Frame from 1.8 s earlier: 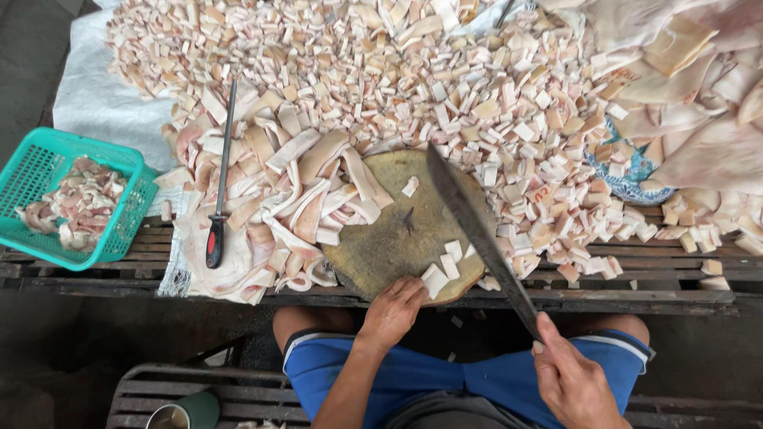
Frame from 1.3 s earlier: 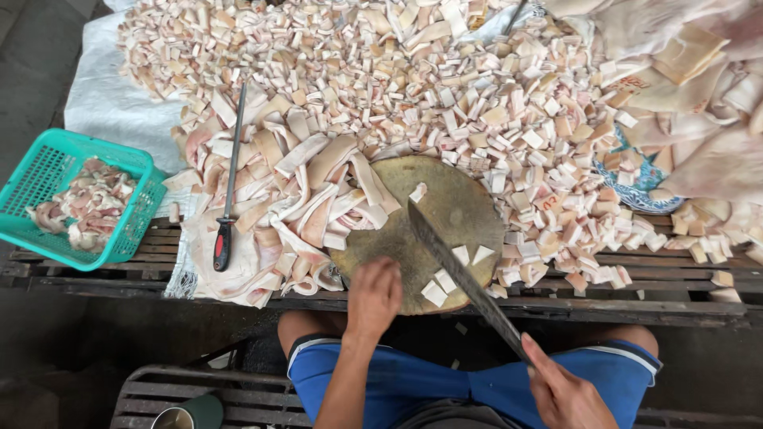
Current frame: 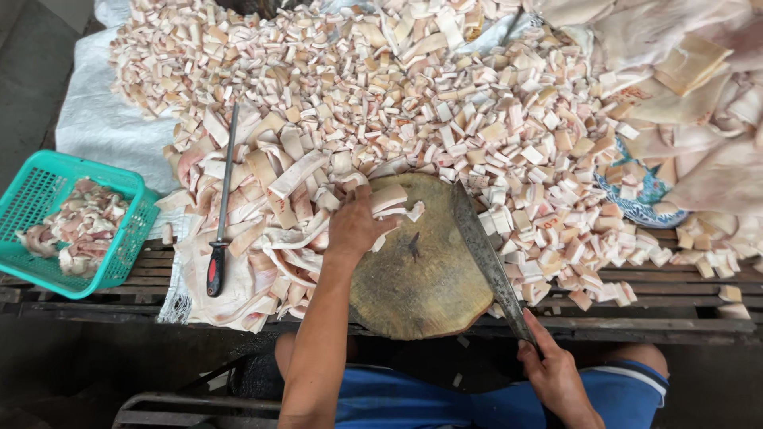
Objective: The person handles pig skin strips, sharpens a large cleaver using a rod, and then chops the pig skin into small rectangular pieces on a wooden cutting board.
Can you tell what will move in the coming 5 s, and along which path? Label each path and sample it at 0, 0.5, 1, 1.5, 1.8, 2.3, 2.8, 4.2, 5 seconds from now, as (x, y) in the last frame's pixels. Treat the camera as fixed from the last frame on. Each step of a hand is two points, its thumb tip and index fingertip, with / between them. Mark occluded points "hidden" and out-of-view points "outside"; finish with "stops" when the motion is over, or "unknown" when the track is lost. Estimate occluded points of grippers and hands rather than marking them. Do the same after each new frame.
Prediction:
large cleaver: (491, 269) (516, 269) (501, 285) (483, 298) (554, 257) (531, 257) (517, 273) (456, 306) (541, 241)
pale pink pig skin strip: (384, 200) (380, 198) (449, 301) (446, 311) (443, 306) (442, 304) (442, 310) (432, 311) hidden
wide flat pig skin strip: hidden hidden (374, 245) (374, 245) (374, 245) (374, 245) (374, 245) (374, 245) (392, 254)
left hand: (397, 220)/(365, 190) (378, 208)/(370, 182) (438, 313)/(431, 293) (432, 317)/(429, 303) (431, 315)/(428, 300) (432, 313)/(428, 296) (429, 316)/(425, 308) (406, 303)/(399, 295) (386, 266)/(385, 261)
right hand: (521, 344)/(528, 309) (539, 359)/(547, 317) (540, 375)/(546, 331) (537, 387)/(526, 337) (575, 383)/(600, 354) (568, 388)/(588, 361) (564, 393)/(579, 362) (523, 399)/(514, 351) (575, 317)/(577, 279)

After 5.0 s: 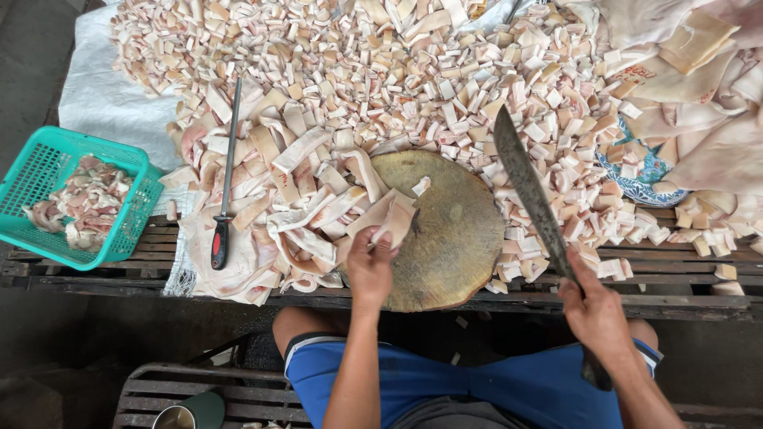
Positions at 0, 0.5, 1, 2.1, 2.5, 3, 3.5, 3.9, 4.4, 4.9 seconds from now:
large cleaver: (540, 214) (513, 239) (498, 250) (511, 243) (495, 248) (473, 279) (525, 201) (475, 264) (529, 222) (501, 251)
wide flat pig skin strip: (395, 223) (462, 272) (455, 280) (450, 285) (445, 288) (444, 277) (444, 277) (481, 246) hidden hidden
flat beige pig skin strip: (372, 218) (372, 218) (372, 218) (372, 218) (372, 218) (372, 218) (391, 208) (375, 217) (460, 265) (448, 276)
left hand: (388, 235)/(387, 231) (425, 298)/(432, 292) (424, 305)/(428, 292) (434, 305)/(434, 294) (433, 304)/(432, 299) (403, 283)/(401, 277) (378, 230)/(364, 213) (381, 231)/(378, 213) (431, 291)/(445, 279) (429, 304)/(429, 291)
right hand: (570, 287)/(573, 250) (557, 335)/(564, 297) (557, 351)/(557, 307) (552, 353)/(569, 326) (551, 359)/(559, 324) (535, 371)/(538, 330) (560, 283)/(562, 249) (537, 340)/(534, 302) (572, 327)/(582, 290) (555, 353)/(559, 315)

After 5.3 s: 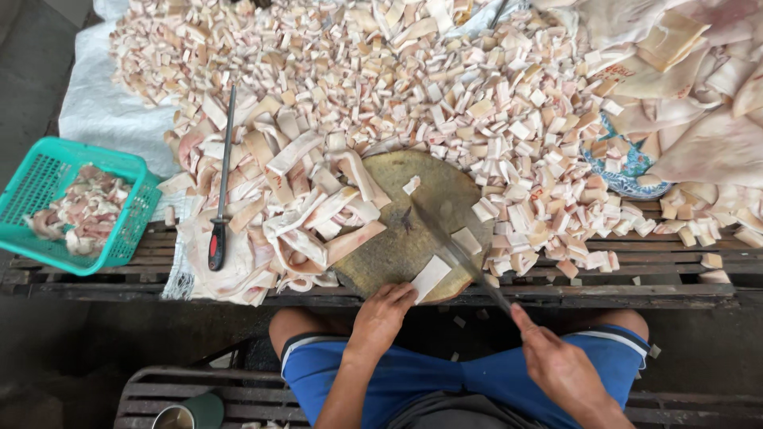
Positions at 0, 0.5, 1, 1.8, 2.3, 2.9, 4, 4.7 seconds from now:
large cleaver: (465, 260) (468, 260) (460, 259) (458, 273) (492, 245) (464, 265) (464, 255) (468, 252)
narrow pinkish pig skin strip: (355, 242) (355, 242) (355, 242) (353, 242) (434, 277) (435, 274) (415, 285) (417, 285)
left hand: (406, 307)/(413, 293) (406, 304)/(416, 290) (408, 302)/(414, 293) (350, 257)/(341, 241) (442, 295)/(432, 267) (437, 290)/(423, 264) (406, 295)/(399, 282) (419, 296)/(406, 284)
right hand: (524, 347)/(514, 304) (529, 350)/(523, 315) (525, 356)/(522, 317) (521, 344)/(513, 303) (529, 313)/(529, 275) (523, 352)/(513, 305) (523, 348)/(522, 308) (509, 344)/(519, 320)

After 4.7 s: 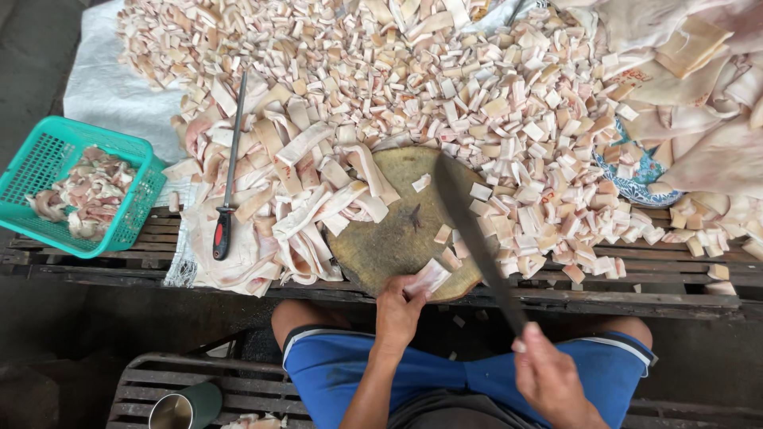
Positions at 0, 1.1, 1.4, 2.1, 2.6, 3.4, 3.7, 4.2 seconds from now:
large cleaver: (480, 250) (433, 283) (454, 268) (479, 220) (483, 224) (494, 227) (531, 221) (495, 254)
long curled pig skin strip: hidden hidden hidden hidden (370, 169) (370, 167) (467, 176) (453, 252)
left hand: (426, 292)/(414, 280) (419, 295)/(404, 280) (398, 270)/(390, 267) (402, 164)/(355, 147) (383, 213)/(378, 185) (367, 155)/(354, 133) (442, 170)/(449, 123) (426, 267)/(421, 253)
right hand: (518, 344)/(530, 321) (500, 364)/(483, 321) (516, 359)/(514, 319) (515, 284)/(513, 251) (514, 289)/(515, 256) (518, 299)/(524, 267) (546, 305)/(559, 270) (527, 331)/(533, 292)

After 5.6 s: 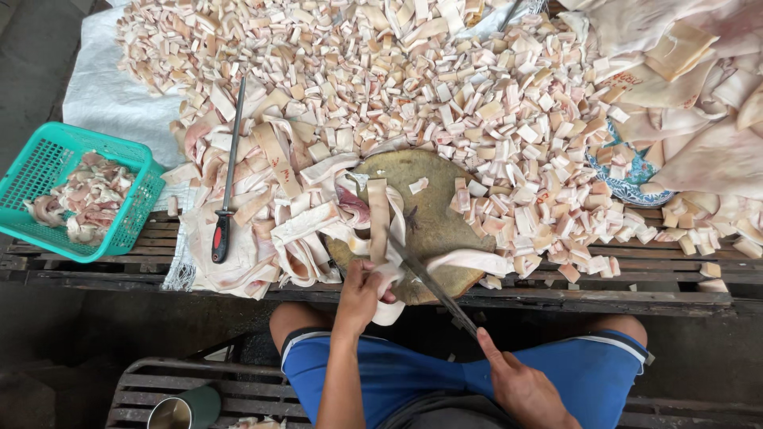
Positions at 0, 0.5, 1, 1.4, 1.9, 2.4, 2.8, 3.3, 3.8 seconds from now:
large cleaver: (436, 291) (500, 256) (521, 251) (497, 266) (494, 226) (478, 248) (503, 230) (492, 236) (471, 255)
long curled pig skin strip: (467, 260) (467, 260) (470, 253) (430, 252) (456, 254) (453, 258) (457, 256) (457, 255) (440, 268)
curved cream pig skin strip: (385, 293) (365, 247) (372, 234) stops
left hand: (378, 272)/(374, 268) (423, 242)/(414, 213) (441, 259)/(433, 252) (451, 239)/(465, 219) (441, 276)/(443, 256) (440, 273)/(439, 255) (443, 274)/(439, 254) (449, 270)/(444, 251) (430, 298)/(420, 272)
right hand: (497, 371)/(484, 328) (527, 345)/(536, 305) (543, 338)/(551, 299) (532, 324)/(529, 284) (534, 308)/(535, 270) (528, 330)/(520, 289) (537, 321)/(550, 297) (531, 321)/(538, 296) (519, 335)/(519, 299)

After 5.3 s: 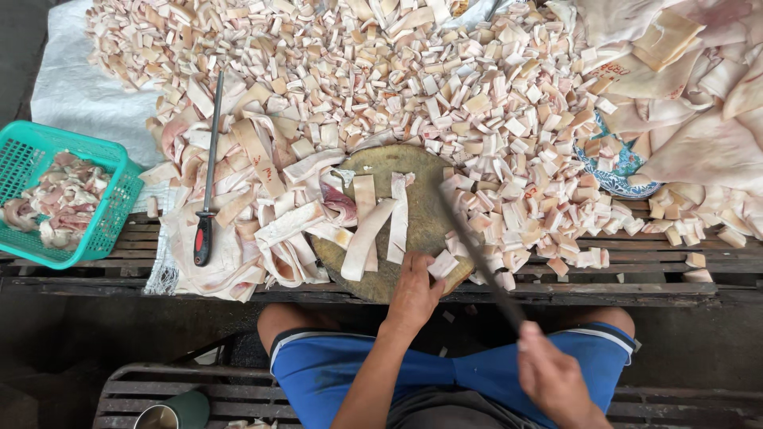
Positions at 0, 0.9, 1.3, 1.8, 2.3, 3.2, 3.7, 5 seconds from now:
large cleaver: (483, 262) (524, 181) (536, 215) (500, 241) (533, 232) (481, 248) (491, 254) (473, 257)
thin white pig skin strip: (398, 218) (403, 208) (460, 224) (440, 277) (477, 246) (453, 265) (452, 264) (440, 274)
left hand: (443, 280)/(430, 259) (408, 247)/(384, 220) (449, 248)/(443, 220) (408, 313)/(408, 291) (446, 268)/(442, 246) (409, 285)/(407, 271) stops
right hand: (522, 347)/(529, 326) (565, 243)/(562, 210) (556, 286)/(564, 251) (531, 322)/(536, 285) (546, 313)/(560, 279) (524, 332)/(522, 292) (533, 342)/(535, 307) (524, 345)/(520, 303)

